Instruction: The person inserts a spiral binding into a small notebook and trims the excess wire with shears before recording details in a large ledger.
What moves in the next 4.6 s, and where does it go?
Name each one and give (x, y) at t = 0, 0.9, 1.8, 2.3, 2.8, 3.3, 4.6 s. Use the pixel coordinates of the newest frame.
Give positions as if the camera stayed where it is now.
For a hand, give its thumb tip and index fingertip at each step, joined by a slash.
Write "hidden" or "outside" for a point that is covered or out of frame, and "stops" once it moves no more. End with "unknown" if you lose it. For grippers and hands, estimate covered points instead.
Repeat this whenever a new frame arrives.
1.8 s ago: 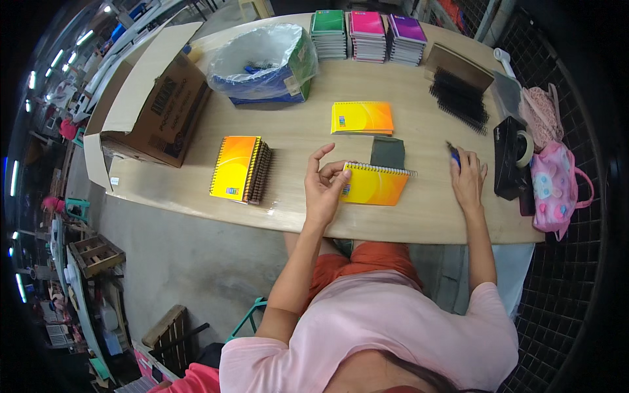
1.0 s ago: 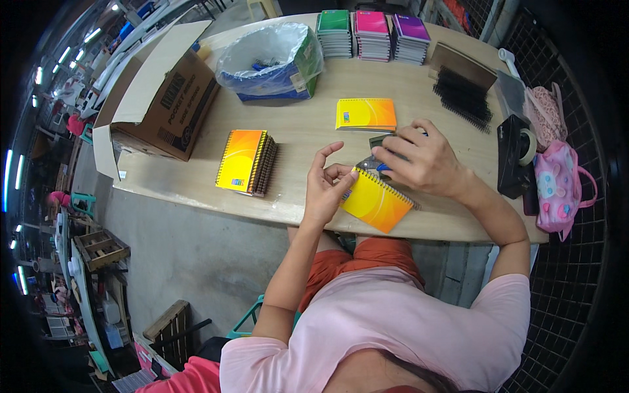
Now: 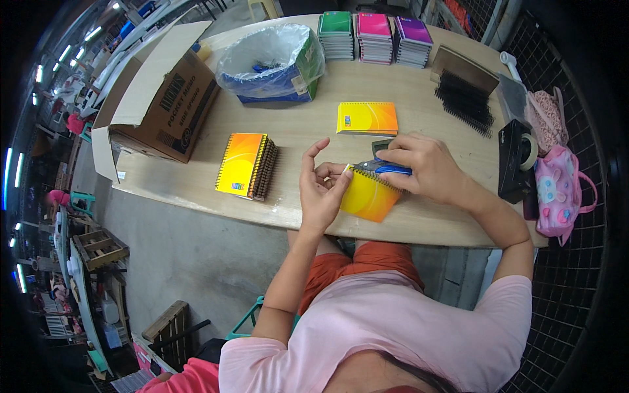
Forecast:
small yellow spiral notebook: (371, 195) (365, 196) (363, 206) (363, 209) (328, 91) (259, 63) (228, 173)
blue-handled wire cutters: (383, 166) (387, 181) (389, 165) (381, 168) (439, 144) (457, 159) (452, 146)
left hand: (351, 172)/(326, 142) (353, 173)/(347, 154) (355, 183)/(352, 161) (353, 180)/(349, 162) (291, 59)/(284, 54) (229, 48)/(228, 38) (290, 226)/(276, 221)
right hand: (392, 178)/(388, 157) (373, 198)/(380, 175) (393, 174)/(392, 156) (390, 174)/(383, 152) (430, 157)/(434, 132) (451, 166)/(465, 147) (452, 155)/(461, 140)

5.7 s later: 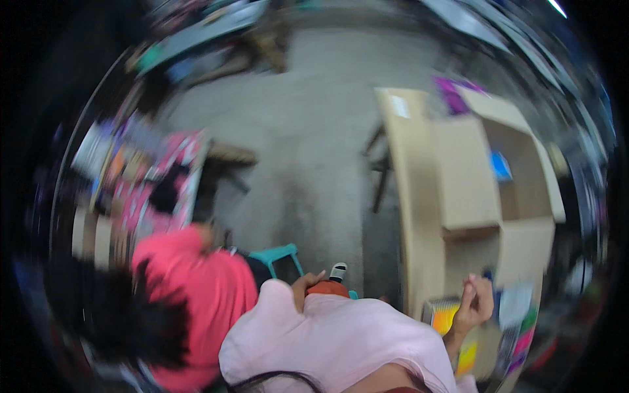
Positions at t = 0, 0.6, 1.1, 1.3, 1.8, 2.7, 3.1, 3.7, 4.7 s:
large red-covered spiral ledger: hidden (515, 127) (515, 127) (515, 127) (515, 127) (515, 127) (515, 127) (528, 128) (531, 133)
black pen with gold trim: hidden hidden hidden hidden hidden hidden hidden (529, 135) (534, 157)
left hand: (326, 274)/(318, 281) (311, 252)/(308, 255) (299, 176)/(294, 177) (310, 124)/(308, 121) (336, 95)/(332, 96) (428, 69)/(430, 70) (505, 109)/(515, 112) (532, 126)/(531, 129) (545, 143)/(542, 150)
right hand: (467, 285)/(470, 280) (363, 222)/(368, 218) (374, 167)/(378, 168) (357, 150)/(356, 152) (346, 95)/(352, 100) (453, 93)/(449, 100) (476, 98)/(475, 106) (494, 102)/(493, 105) (534, 154)/(529, 154)

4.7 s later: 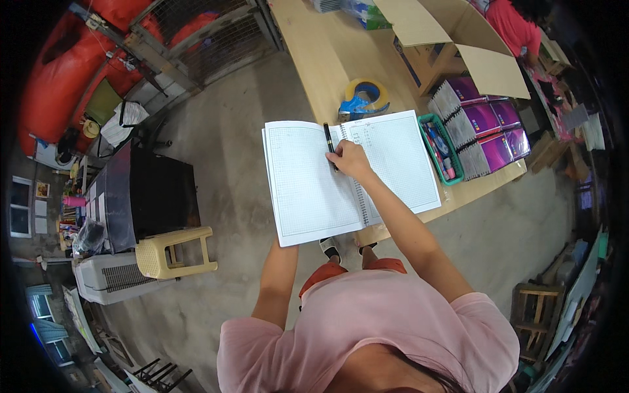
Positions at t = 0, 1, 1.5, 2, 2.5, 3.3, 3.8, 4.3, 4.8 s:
black pen with gold trim: (330, 144) (324, 118) (396, 102) (363, 172) (378, 168) (408, 154) (384, 199) (360, 205) (356, 204)
left hand: (293, 176)/(301, 165) (291, 180)/(289, 163) (294, 186)/(290, 172) (290, 258)/(313, 217) (356, 221)/(343, 215) (349, 228)/(326, 233) (342, 236)/(300, 252) (355, 229)/(358, 230) (350, 225)/(360, 228)
right hand: (326, 155)/(337, 156) (326, 132)/(334, 129) (398, 111)/(392, 103) (351, 164)/(348, 161) (374, 162)/(356, 163) (397, 143)/(383, 149) (374, 194)/(374, 184) (360, 209)/(350, 190) (355, 196)/(349, 205)

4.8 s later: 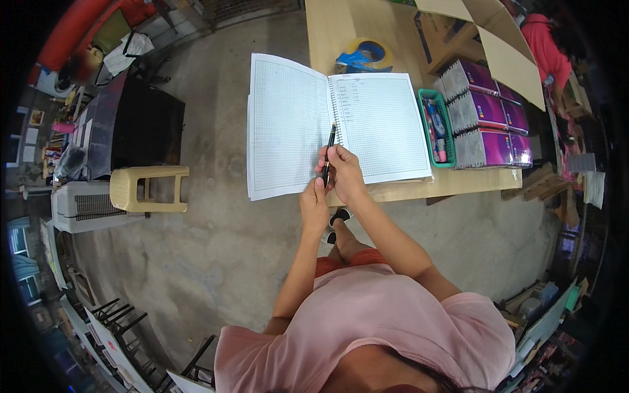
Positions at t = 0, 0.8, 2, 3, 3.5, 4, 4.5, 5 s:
black pen with gold trim: (328, 155) (338, 168) (357, 183) (396, 113) (392, 112) (391, 116) (391, 117) (384, 81)
left hand: (318, 177)/(329, 186) (325, 186)/(335, 192) (316, 185)/(323, 181) (299, 176)/(289, 172) (296, 183)/(281, 178) (303, 184)/(288, 174) (302, 181)/(295, 174) (302, 180)/(296, 174)
right hand: (330, 147)/(321, 154) (355, 153)/(350, 153) (361, 174)/(361, 167) (366, 98)/(368, 103) (363, 104)/(376, 116) (362, 106)/(372, 115) (365, 107)/(376, 118) (356, 77)/(366, 85)

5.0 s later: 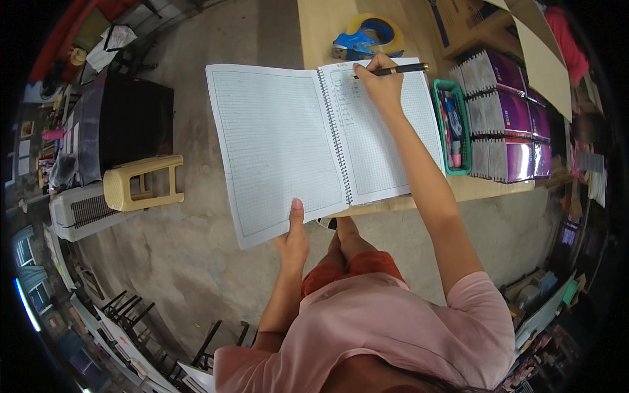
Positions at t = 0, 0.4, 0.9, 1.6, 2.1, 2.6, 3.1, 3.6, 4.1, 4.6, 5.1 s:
black pen with gold trim: (393, 71) (387, 74) (389, 77) (384, 72) (388, 78) (387, 77) (393, 80) (387, 82) (391, 86) (393, 93) (394, 97)
right hand: (357, 65)/(370, 75) (354, 67)/(368, 78) (357, 71)/(371, 82) (354, 68)/(366, 77) (357, 70)/(369, 81) (356, 71)/(369, 81) (361, 72)/(376, 84) (353, 76)/(368, 88) (358, 81)/(371, 92) (359, 85)/(373, 97) (362, 89)/(376, 102)

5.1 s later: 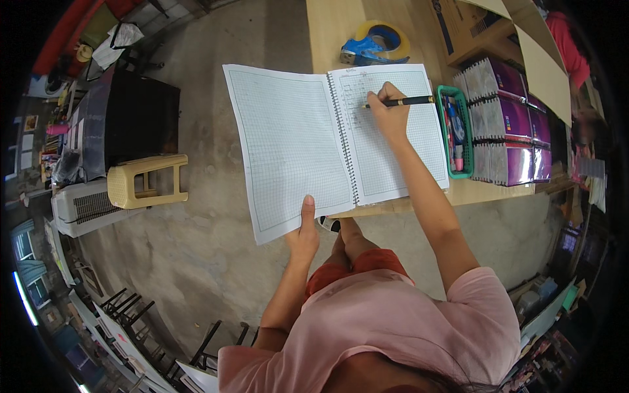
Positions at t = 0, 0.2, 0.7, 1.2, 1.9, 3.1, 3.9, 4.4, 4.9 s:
black pen with gold trim: (401, 102) (400, 105) (397, 111) (401, 115) (402, 117) (414, 112) (408, 117) stops

